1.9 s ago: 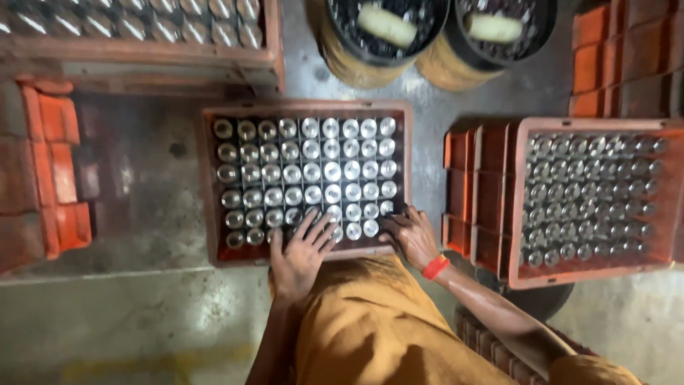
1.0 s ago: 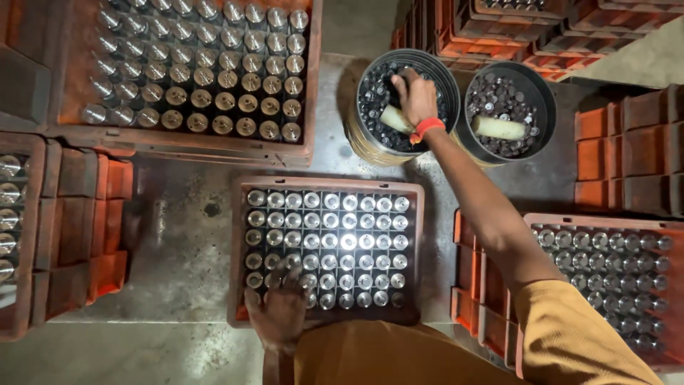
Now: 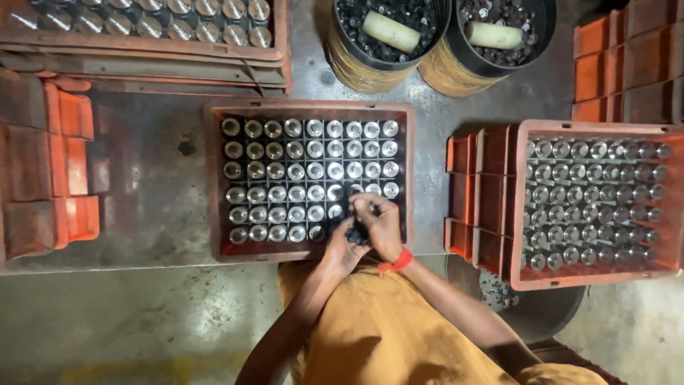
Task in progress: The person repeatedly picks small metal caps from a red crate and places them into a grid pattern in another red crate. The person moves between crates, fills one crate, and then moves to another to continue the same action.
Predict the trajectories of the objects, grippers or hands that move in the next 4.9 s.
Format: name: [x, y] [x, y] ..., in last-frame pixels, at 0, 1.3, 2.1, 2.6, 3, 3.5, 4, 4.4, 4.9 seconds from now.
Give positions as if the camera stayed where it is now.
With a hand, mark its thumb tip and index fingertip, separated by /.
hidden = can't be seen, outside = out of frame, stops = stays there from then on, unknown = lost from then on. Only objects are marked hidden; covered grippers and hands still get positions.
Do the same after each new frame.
handful of small black caps: [357, 228] [335, 228] [339, 232] [331, 229] [352, 234] [331, 226] [349, 238] [353, 258] [342, 236]
left hand: [349, 217]/[362, 214] [332, 211]/[344, 209] [335, 216]/[342, 210] [329, 213]/[336, 211] [356, 222]/[362, 207] [330, 213]/[335, 214] [332, 209]/[353, 226] [343, 220]/[364, 243] [339, 220]/[347, 223]
right hand: [355, 202]/[350, 201] [393, 221]/[383, 215] [420, 224]/[405, 214] [400, 217]/[391, 204] [373, 224]/[366, 217] [403, 198]/[391, 186] [356, 238]/[357, 220] [358, 248]/[354, 240] [381, 205]/[382, 193]

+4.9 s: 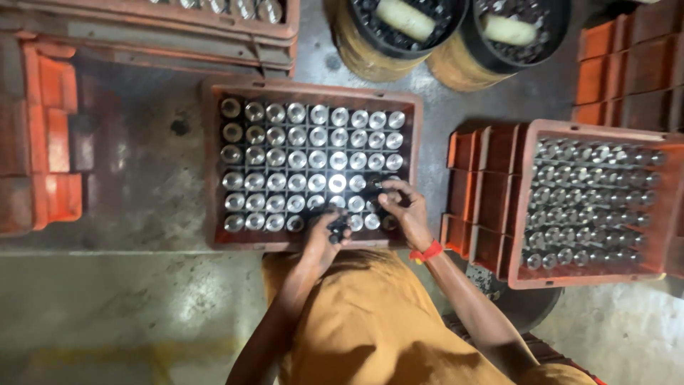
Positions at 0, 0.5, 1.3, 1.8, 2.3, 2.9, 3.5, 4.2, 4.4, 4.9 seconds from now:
red crate of shiny metal cylinders: [312, 166] [312, 166] [312, 166] [312, 166] [312, 166] [312, 166] [312, 166] [304, 177] [302, 183] [308, 182]
handful of small black caps: [338, 228] [329, 217] [321, 227] [324, 219] [319, 233] [317, 220] [372, 181] [436, 31] hidden hidden
cream plastic cylinder: [405, 18] [405, 18] [405, 18] [405, 18] [405, 18] [405, 18] [405, 18] [405, 18] [405, 18] outside
left hand: [335, 211]/[343, 214] [327, 196]/[340, 196] [318, 208]/[329, 212] [323, 201]/[332, 190] [321, 216]/[330, 217] [320, 204]/[325, 204] [323, 204]/[331, 201] [217, 152]/[202, 152] [214, 159]/[202, 174] [213, 161]/[204, 180]
right hand: [379, 197]/[381, 186] [394, 164]/[385, 165] [407, 154]/[399, 141] [374, 179]/[379, 165] [388, 162]/[394, 148] [399, 118]/[389, 113] [379, 168]/[367, 166] [486, 36]/[453, 10] [410, 17]/outside [406, 18]/outside

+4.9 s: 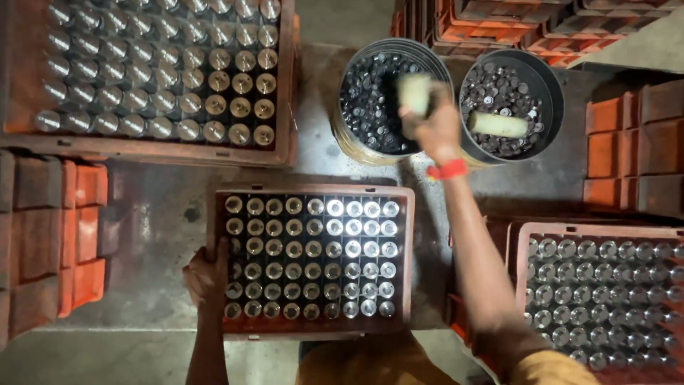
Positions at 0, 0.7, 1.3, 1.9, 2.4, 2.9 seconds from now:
red crate of shiny metal cylinders: [311, 260] [307, 239] [306, 234] [306, 236] [313, 239] [312, 243]
cream plastic cylinder: [414, 102] [424, 300] [393, 331] [399, 313] [406, 290] [410, 265]
left hand: [224, 239]/[216, 255] [226, 223]/[215, 229] [228, 218]/[218, 230] [226, 221]/[220, 238] [231, 223]/[221, 235] [230, 230]/[222, 242]
right hand: [401, 110]/[421, 85] [459, 300]/[441, 264] [383, 330]/[399, 315] [397, 305]/[413, 298] [411, 285]/[434, 276] [416, 265]/[439, 251]

